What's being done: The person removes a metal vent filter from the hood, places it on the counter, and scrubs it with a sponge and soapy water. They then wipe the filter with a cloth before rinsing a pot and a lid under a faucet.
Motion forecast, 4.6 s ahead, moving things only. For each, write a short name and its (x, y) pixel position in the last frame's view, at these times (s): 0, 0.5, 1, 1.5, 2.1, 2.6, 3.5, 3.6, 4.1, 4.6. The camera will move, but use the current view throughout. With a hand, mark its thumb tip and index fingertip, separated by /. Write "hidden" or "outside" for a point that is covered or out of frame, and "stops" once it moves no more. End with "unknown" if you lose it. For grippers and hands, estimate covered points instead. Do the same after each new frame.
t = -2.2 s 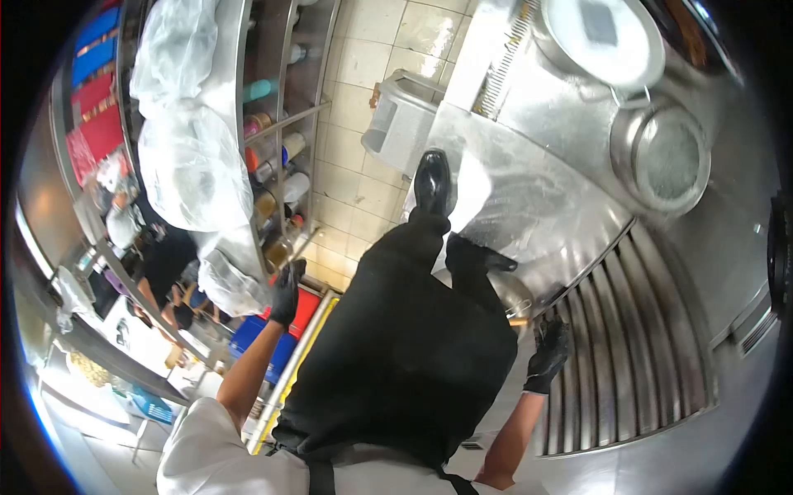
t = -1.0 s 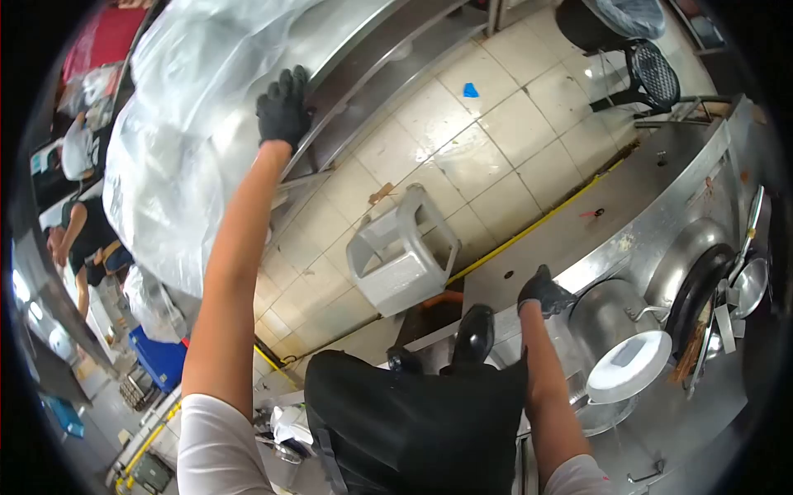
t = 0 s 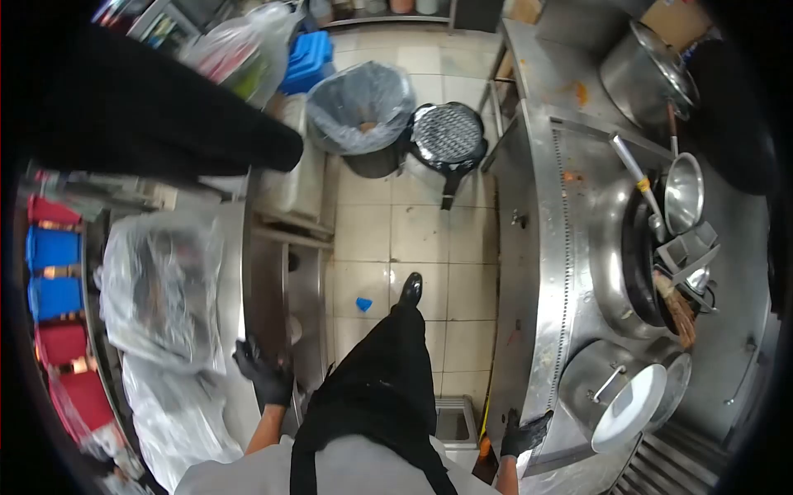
grey plastic step stool: (455, 423) (455, 423) (455, 423) (455, 423) (455, 423) (455, 423) (455, 423) (455, 423) (430, 438) (423, 464)
left hand: (278, 363)/(250, 340) (320, 201)/(314, 187) (318, 203)/(316, 210) (351, 122)/(350, 123) (336, 149)/(335, 154) (339, 169)/(337, 176) (520, 388)/(524, 384) (520, 427)/(526, 426) (495, 493)/outside (493, 492)/outside
right hand: (511, 413)/(555, 412) (528, 284)/(573, 278) (522, 264)/(566, 265) (527, 266)/(571, 268) (522, 274)/(570, 273) (504, 291)/(544, 293) (469, 471)/(466, 475) (487, 478)/(484, 484) (469, 440)/(466, 432) (430, 480)/(437, 473)

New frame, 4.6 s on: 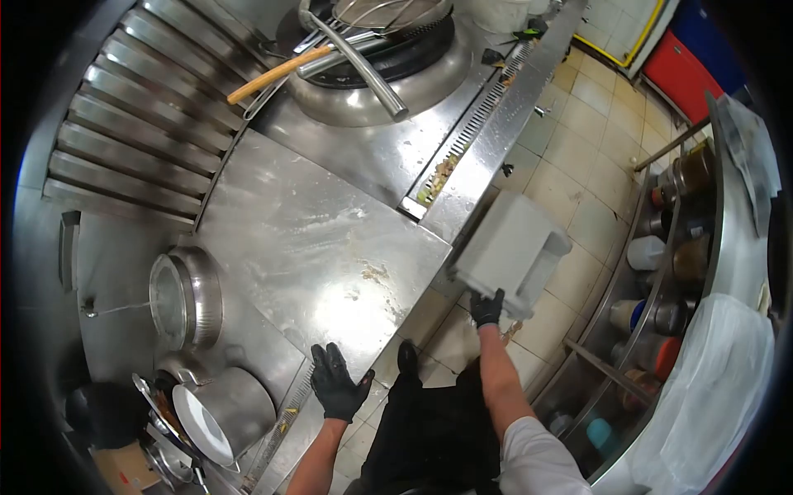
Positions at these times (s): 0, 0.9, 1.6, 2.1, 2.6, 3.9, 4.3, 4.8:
steel baffle vent filter: (149, 118) (149, 118) (134, 131) (119, 266) (221, 355) (376, 272) (363, 264) (373, 260)
grey plastic step stool: (512, 254) (557, 213) stops
left hand: (368, 373)/(328, 346) (141, 237)/(130, 247) (87, 212)/(80, 230) (116, 371)/(106, 360) (257, 489)/(243, 481) (233, 426)/(210, 411) (231, 410)/(223, 402) (234, 399)/(230, 391)
right hand: (499, 288)/(487, 284) (361, 280)/(406, 265) (391, 278)/(420, 260) (301, 368)/(305, 322) (372, 419)/(347, 398) (478, 416)/(463, 406) (414, 428)/(400, 415) (377, 435)/(371, 417)

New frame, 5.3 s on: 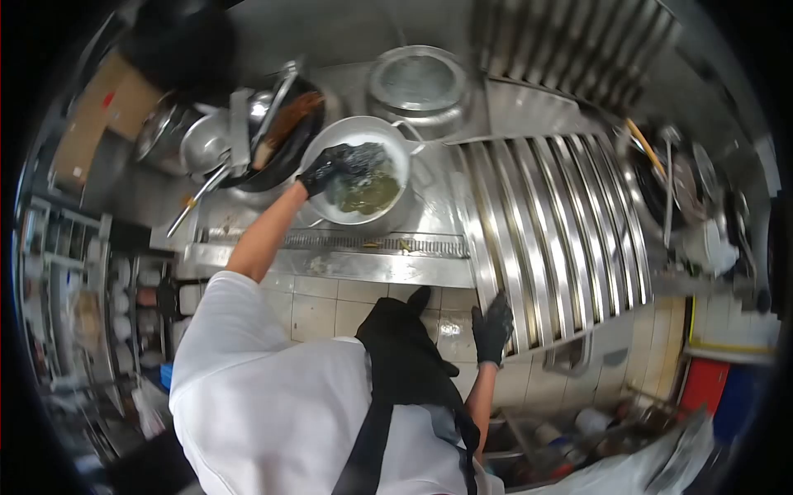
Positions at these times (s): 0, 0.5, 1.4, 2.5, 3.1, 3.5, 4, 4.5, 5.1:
steel baffle vent filter: (551, 235) (548, 231) (582, 249) stops
steel wool scrubber: (362, 163) (325, 125) (412, 131) (704, 232) (700, 240) stops
thin blue-grey scouring pad: hidden hidden hidden hidden hidden hidden hidden (723, 248) (733, 295)
left hand: (349, 163)/(358, 154) (323, 131)/(330, 111) (416, 126)/(424, 117) (730, 253)/(731, 251) (687, 301)/(689, 276) stops
right hand: (477, 309)/(505, 295) (446, 257)/(457, 236) (542, 431)/(544, 429) (652, 384)/(648, 383) (689, 325)/(687, 322) (704, 281)/(707, 278) (709, 254)/(707, 250) (726, 248)/(725, 243) (736, 297)/(735, 292)

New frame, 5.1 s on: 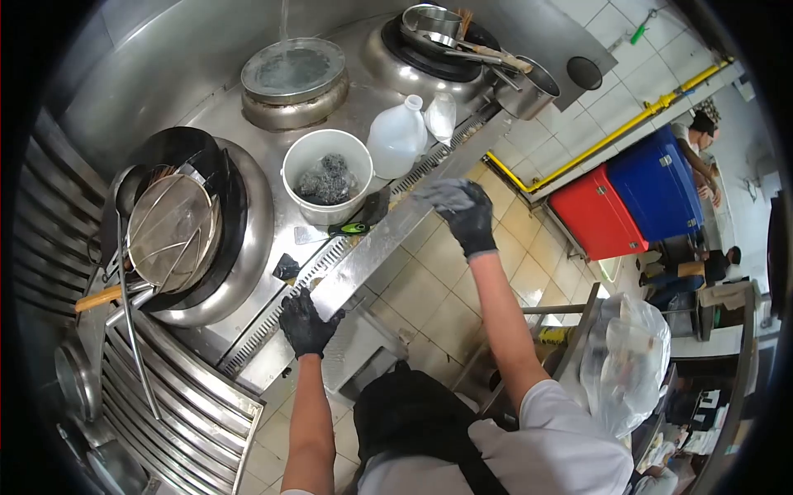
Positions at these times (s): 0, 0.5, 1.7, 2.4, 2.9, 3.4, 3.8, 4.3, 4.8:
thin blue-grey scouring pad: (442, 196) (570, 251) hidden hidden hidden hidden (549, 66) (595, 35) (605, 64)
yellow sponge: hidden hidden (526, 73) (550, 58) (560, 49) (551, 42) (533, 52) hidden hidden
mauve-grey cloth: hidden hidden (537, 77) (547, 66) (555, 56) (551, 58) (547, 60) (588, 35) (599, 59)
left hand: (340, 316)/(303, 292) (332, 336)/(298, 308) (398, 235)/(381, 239) (551, 133)/(540, 127) (585, 52)/(574, 45) (566, 42)/(553, 37) (533, 63)/(522, 61) (546, 65)/(538, 62) (604, 88)/(581, 74)
right hand: (456, 189)/(445, 185) (582, 249)/(580, 246) (548, 76)/(546, 71) (545, 65)/(537, 56) (552, 49)/(546, 44) (537, 49)/(533, 47) (544, 52)/(538, 50) (600, 21)/(594, 14) (604, 52)/(599, 47)

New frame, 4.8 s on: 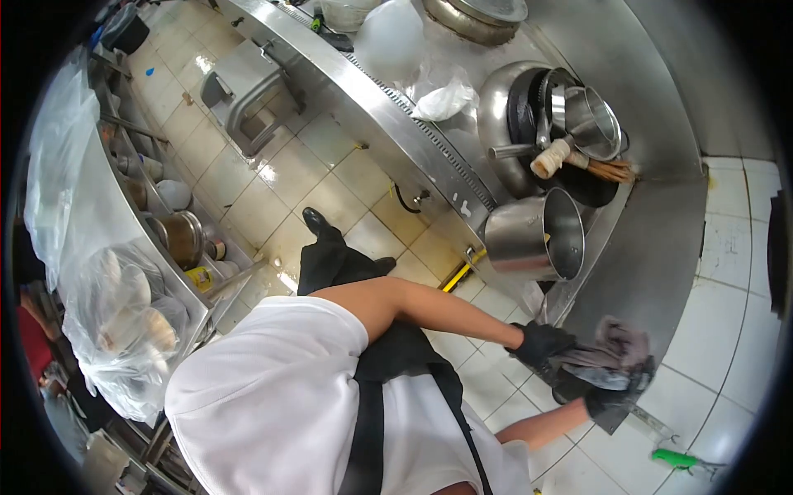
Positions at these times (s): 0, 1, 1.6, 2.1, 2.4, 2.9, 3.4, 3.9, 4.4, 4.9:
thin blue-grey scouring pad: (603, 376) (244, 58) outside (146, 1) (114, 20) (111, 26) hidden hidden hidden hidden
mauve-grey cloth: (613, 346) (232, 57) (198, 3) (149, 10) (125, 28) (108, 34) hidden hidden hidden hidden
left hand: (552, 381)/(573, 338) (227, 70)/(220, 60) (202, 25)/(196, 30) (152, 22)/(145, 18) (134, 34)/(133, 30) (102, 41)/(102, 39) unknown
right hand: (629, 368)/(637, 358) (247, 35)/(240, 35) outside outside unknown

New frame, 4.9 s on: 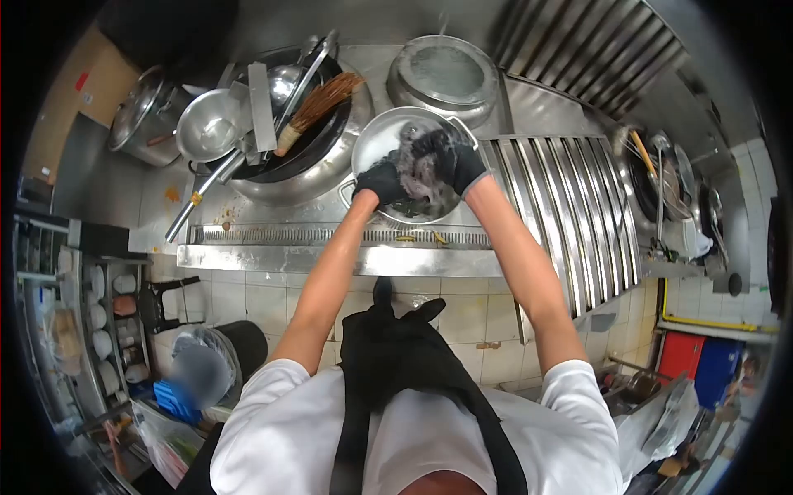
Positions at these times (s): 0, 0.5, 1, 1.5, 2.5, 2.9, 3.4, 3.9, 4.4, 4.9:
steel baffle vent filter: (564, 223) (564, 223) (564, 223) (564, 223) (555, 251) (544, 253) (540, 258) (543, 255) (548, 252) (538, 261)
grey rectangular sponge: hidden (436, 149) (457, 155) (558, 210) hidden hidden hidden hidden (551, 236) (551, 236)
mauve-grey cloth: (421, 171) (571, 109) (523, 206) (535, 220) (546, 253) (555, 252) (582, 301) (564, 254) (581, 228) (581, 228)
left hand: (412, 196)/(401, 163) (427, 180)/(419, 137) (434, 131)/(431, 112) (535, 190)/(541, 180) (506, 211)/(489, 212) (491, 202)/(482, 202) (496, 201)/(487, 201) (498, 200)/(489, 200) (501, 200)/(487, 198) (497, 200)/(486, 192)
right hand: (421, 154)/(411, 142) (627, 79)/(630, 60) (531, 219)/(542, 202) (555, 220)/(575, 204) (510, 250)/(525, 232) (532, 255)/(545, 245) (573, 320)/(584, 304) (516, 224)/(525, 212) (546, 307)/(550, 295) (519, 280)/(521, 266)

